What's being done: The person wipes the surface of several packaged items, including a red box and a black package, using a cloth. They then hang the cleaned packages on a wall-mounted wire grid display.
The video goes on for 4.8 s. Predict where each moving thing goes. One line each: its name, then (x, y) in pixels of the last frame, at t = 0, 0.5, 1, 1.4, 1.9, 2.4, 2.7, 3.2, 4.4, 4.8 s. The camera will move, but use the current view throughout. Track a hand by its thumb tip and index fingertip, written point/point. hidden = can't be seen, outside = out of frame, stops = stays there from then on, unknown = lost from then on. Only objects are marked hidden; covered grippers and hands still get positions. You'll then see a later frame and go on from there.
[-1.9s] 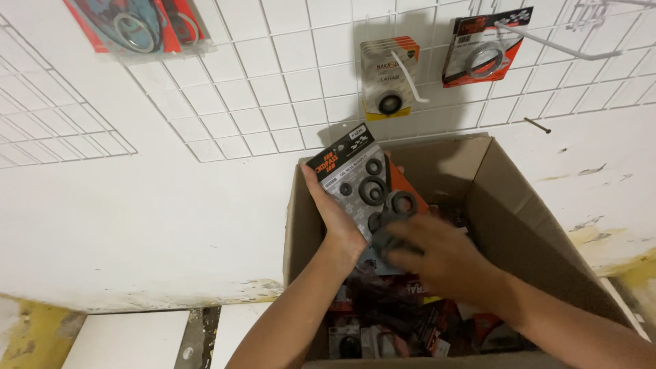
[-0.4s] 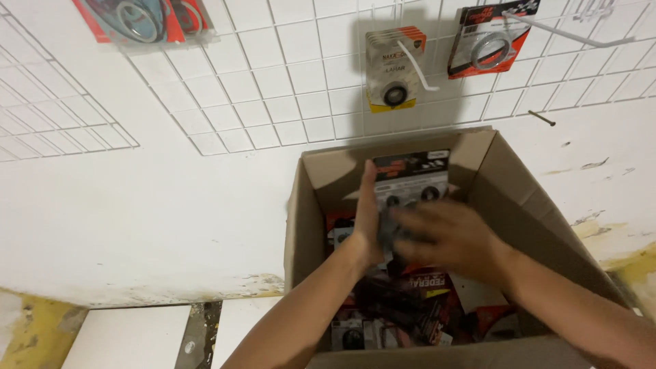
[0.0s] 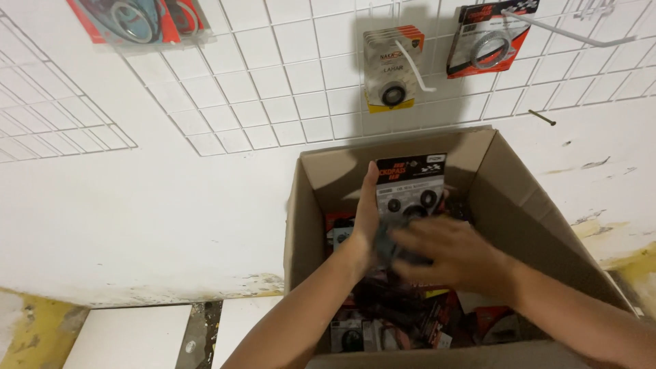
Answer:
black, grey and orange oil seal package: (412, 210) (419, 226) (420, 228) (419, 242) (412, 216) (412, 211) (419, 205) (395, 186) (424, 230) (412, 217)
dark grey cloth with yellow patch: (396, 244) (437, 172) (429, 181) (416, 203) (431, 176) (453, 163) (466, 166) (404, 212) (404, 202) (400, 204)
left hand: (362, 155)/(422, 175) (369, 167)/(421, 188) (371, 175)/(419, 195) (390, 180)/(438, 197) (361, 150)/(410, 180) (353, 158)/(405, 170) (352, 161)/(378, 167) (356, 141)/(379, 163) (372, 172)/(420, 182) (354, 167)/(394, 180)
right hand: (400, 266)/(390, 261) (446, 180)/(427, 174) (441, 206)/(420, 186) (426, 224)/(400, 211) (443, 198)/(416, 180) (462, 176)/(442, 152) (443, 168)/(445, 145) (394, 251)/(391, 194) (407, 228)/(392, 201) (397, 237)/(392, 199)

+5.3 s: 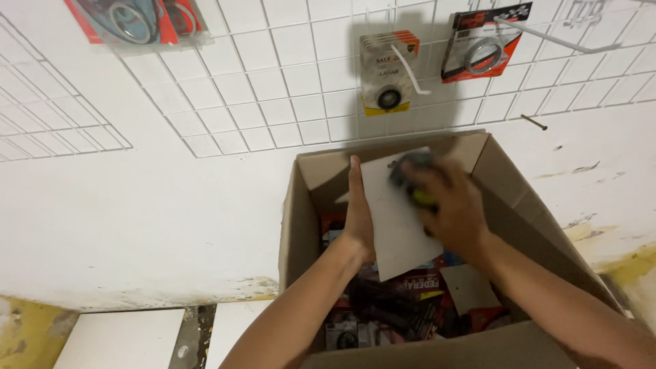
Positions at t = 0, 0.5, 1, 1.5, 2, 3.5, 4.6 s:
black, grey and orange oil seal package: (402, 213) (400, 216) (397, 208) (389, 189) (379, 181) (392, 203) (408, 212)
dark grey cloth with yellow patch: (413, 176) (411, 180) (409, 192) (388, 232) (393, 236) (397, 220) (434, 171)
left hand: (349, 159)/(389, 169) (347, 157)/(390, 171) (346, 161)/(399, 167) (320, 159)/(375, 145) (302, 165)/(352, 148) (330, 159)/(395, 148) (362, 162)/(393, 172)
right hand: (413, 203)/(410, 170) (415, 199)/(408, 170) (417, 223)/(408, 188) (408, 259)/(378, 241) (397, 266)/(390, 251) (397, 239)/(388, 226) (421, 182)/(424, 152)

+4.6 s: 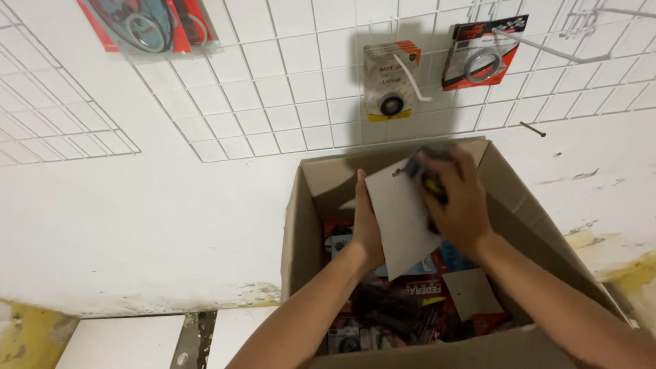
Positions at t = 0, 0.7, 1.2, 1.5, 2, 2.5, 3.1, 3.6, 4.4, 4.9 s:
black, grey and orange oil seal package: (404, 215) (403, 223) (406, 225) (403, 213) (394, 209) (385, 200) (380, 202) (372, 201) (396, 197) (412, 213)
dark grey cloth with yellow patch: (428, 174) (411, 187) (420, 184) (430, 173) (406, 195) (387, 234) (414, 192) (407, 218) (467, 171) (402, 190)
left hand: (358, 167)/(389, 177) (371, 177)/(374, 169) (372, 182)/(399, 186) (355, 177)/(386, 184) (343, 171)/(379, 177) (324, 167)/(367, 170) (309, 179)/(353, 176) (337, 171)/(364, 170) (356, 162)/(349, 162) (381, 172)/(381, 168)
right hand: (416, 186)/(418, 157) (408, 210)/(407, 176) (412, 186)/(411, 161) (419, 173)/(424, 155) (406, 217)/(402, 188) (389, 260)/(375, 240) (410, 212)/(407, 185) (383, 248)/(395, 195) (469, 150)/(476, 126) (409, 205)/(395, 182)

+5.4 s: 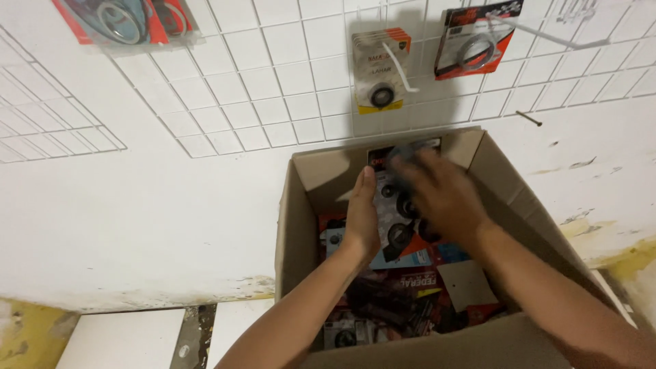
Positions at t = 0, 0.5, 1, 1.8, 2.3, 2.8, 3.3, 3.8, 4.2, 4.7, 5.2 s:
black, grey and orange oil seal package: (403, 203) (402, 204) (397, 198) (409, 215) (407, 201) (395, 186) (391, 185) (381, 177) (376, 173) (383, 173) (389, 190)
dark grey cloth with yellow patch: (408, 167) (422, 162) (389, 193) (406, 177) (431, 153) (402, 187) (384, 219) (394, 218) (394, 208) (408, 200) (434, 173)
left hand: (369, 164)/(362, 169) (362, 163)/(357, 167) (364, 142)/(362, 150) (390, 168)/(395, 164) (368, 162)/(364, 165) (355, 151)/(388, 156) (348, 139)/(384, 162) (328, 149)/(370, 161) (318, 146)/(367, 153) (343, 152)/(381, 165) (348, 149)/(367, 160)
right hand: (413, 182)/(397, 163) (435, 170)/(411, 155) (401, 205)/(390, 206) (409, 194)/(394, 174) (431, 169)/(424, 143) (398, 202)/(398, 166) (389, 231)/(374, 206) (393, 240)/(386, 211) (403, 216)/(388, 206) (415, 207)/(396, 199) (431, 186)/(425, 161)

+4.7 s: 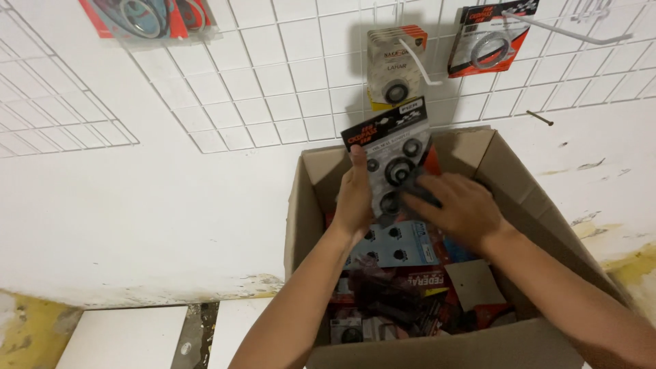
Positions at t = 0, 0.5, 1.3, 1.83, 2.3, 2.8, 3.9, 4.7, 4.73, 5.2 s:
black, grey and orange oil seal package: (394, 167) (400, 184) (392, 178) (385, 177) (407, 185) (408, 186) (424, 209) (415, 204) (415, 204) (408, 193)
dark grey cloth with yellow patch: (417, 195) (445, 168) (421, 192) (391, 241) (417, 197) (399, 220) (433, 171) (405, 184) (400, 200) (396, 221)
left hand: (354, 145)/(391, 159) (361, 141)/(377, 153) (350, 145)/(375, 153) (332, 148)/(362, 154) (370, 135)/(386, 148) (362, 133)/(385, 161) (399, 149)/(401, 154) (379, 152)/(410, 174) (377, 151)/(410, 173) (356, 136)/(376, 162)
right hand: (425, 202)/(405, 194) (441, 181)/(436, 156) (425, 202)/(412, 176) (390, 256)/(382, 230) (411, 222)/(400, 189) (398, 232)/(384, 201) (433, 183)/(429, 153) (415, 203)/(399, 199) (407, 213)/(393, 210) (399, 232)/(374, 232)

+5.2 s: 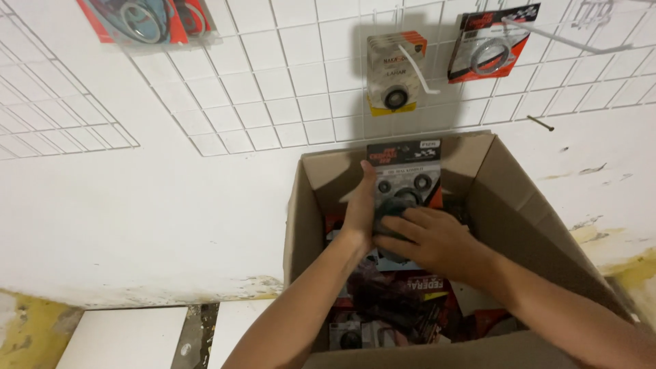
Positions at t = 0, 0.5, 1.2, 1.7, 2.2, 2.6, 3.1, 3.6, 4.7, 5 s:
black, grey and orange oil seal package: (406, 198) (396, 181) (401, 183) (413, 197) (421, 210) (425, 208) (404, 193) (387, 178) (412, 200) (417, 204)
dark grey cloth with yellow patch: (394, 225) (392, 219) (406, 234) (407, 226) (443, 175) (450, 165) (435, 180) (418, 200) (407, 194) (402, 204)
left hand: (353, 142)/(375, 167) (343, 156)/(381, 151) (339, 158)/(373, 160) (367, 166)/(401, 166) (376, 166)/(401, 164) (386, 170)/(392, 170) (349, 157)/(372, 165) (326, 150)/(367, 154) (366, 153)/(398, 175) (369, 166)/(399, 179)
right hand: (397, 236)/(372, 236) (389, 240)/(389, 231) (399, 255)/(405, 236) (401, 241)/(385, 237) (449, 182)/(437, 156) (453, 168)/(441, 146) (434, 190)/(426, 162) (424, 204)/(411, 182) (411, 186)/(402, 184) (402, 207)/(384, 197)

